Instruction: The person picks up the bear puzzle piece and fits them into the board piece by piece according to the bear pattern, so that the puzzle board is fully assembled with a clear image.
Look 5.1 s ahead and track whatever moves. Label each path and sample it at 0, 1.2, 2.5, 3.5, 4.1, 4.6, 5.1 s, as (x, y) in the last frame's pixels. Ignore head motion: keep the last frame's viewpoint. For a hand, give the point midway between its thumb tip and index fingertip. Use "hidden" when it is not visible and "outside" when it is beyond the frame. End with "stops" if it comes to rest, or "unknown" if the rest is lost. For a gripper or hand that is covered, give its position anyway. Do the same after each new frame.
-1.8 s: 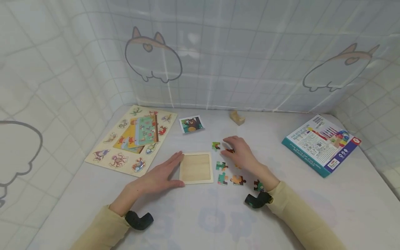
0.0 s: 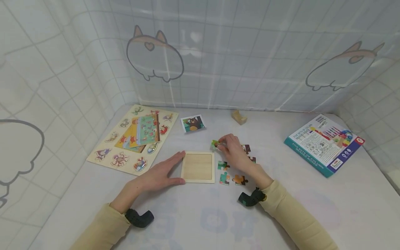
light green corner puzzle piece: (215, 144) (195, 149) (189, 158) stops
right hand: (214, 144) (194, 150) (187, 159) (187, 157) (187, 157) (187, 158) (201, 156)

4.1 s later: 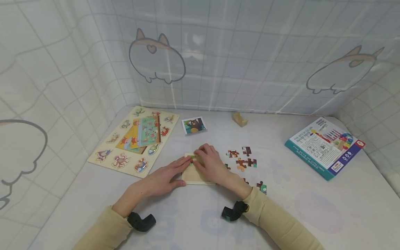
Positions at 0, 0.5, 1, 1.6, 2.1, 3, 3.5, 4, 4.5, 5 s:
right hand: (188, 159) (188, 159) (202, 157) (229, 153) (232, 153) (231, 155) (231, 155) (231, 156) (231, 156) (228, 156)

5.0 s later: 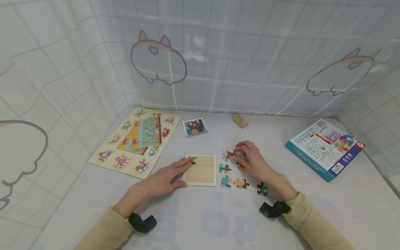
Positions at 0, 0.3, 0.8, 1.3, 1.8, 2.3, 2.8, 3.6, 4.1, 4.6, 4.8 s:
brown bear-face puzzle piece: (230, 154) (228, 155) (218, 157) (208, 158) (200, 159) stops
right hand: (228, 157) (226, 158) (216, 159) (206, 159) (198, 160) stops

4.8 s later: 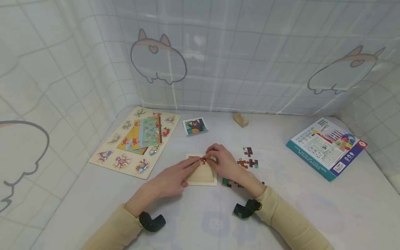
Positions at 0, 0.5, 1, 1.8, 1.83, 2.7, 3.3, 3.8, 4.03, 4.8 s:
right hand: (199, 161) (200, 160) (200, 160) (237, 152) (238, 152) (246, 151) (246, 153) stops

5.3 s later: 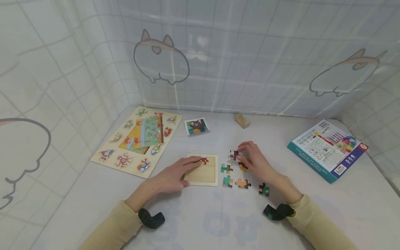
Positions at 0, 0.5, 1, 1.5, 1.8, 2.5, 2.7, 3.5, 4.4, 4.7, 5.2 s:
dark brown corner puzzle piece: (234, 154) (214, 155) (211, 158) stops
left hand: (189, 174) (189, 174) (189, 174) (190, 173) (191, 173) (202, 174) (202, 174) unknown
right hand: (233, 156) (212, 156) (208, 159) (208, 161) (208, 161) (208, 163) (208, 163) (208, 164) (223, 169) stops

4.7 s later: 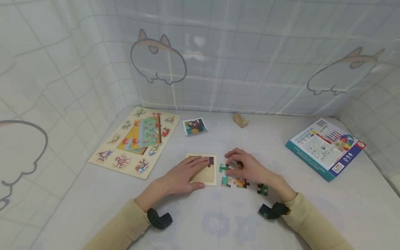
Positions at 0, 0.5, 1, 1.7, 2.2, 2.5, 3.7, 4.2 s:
teal green edge puzzle piece: (224, 168) (223, 168) (224, 168) (224, 167) (224, 165) (221, 165) (194, 166) (193, 167)
left hand: (203, 174) (202, 175) (192, 174) (185, 173) stops
right hand: (221, 171) (221, 171) (222, 171) (222, 169) (222, 167) (219, 166) (191, 167) (191, 169)

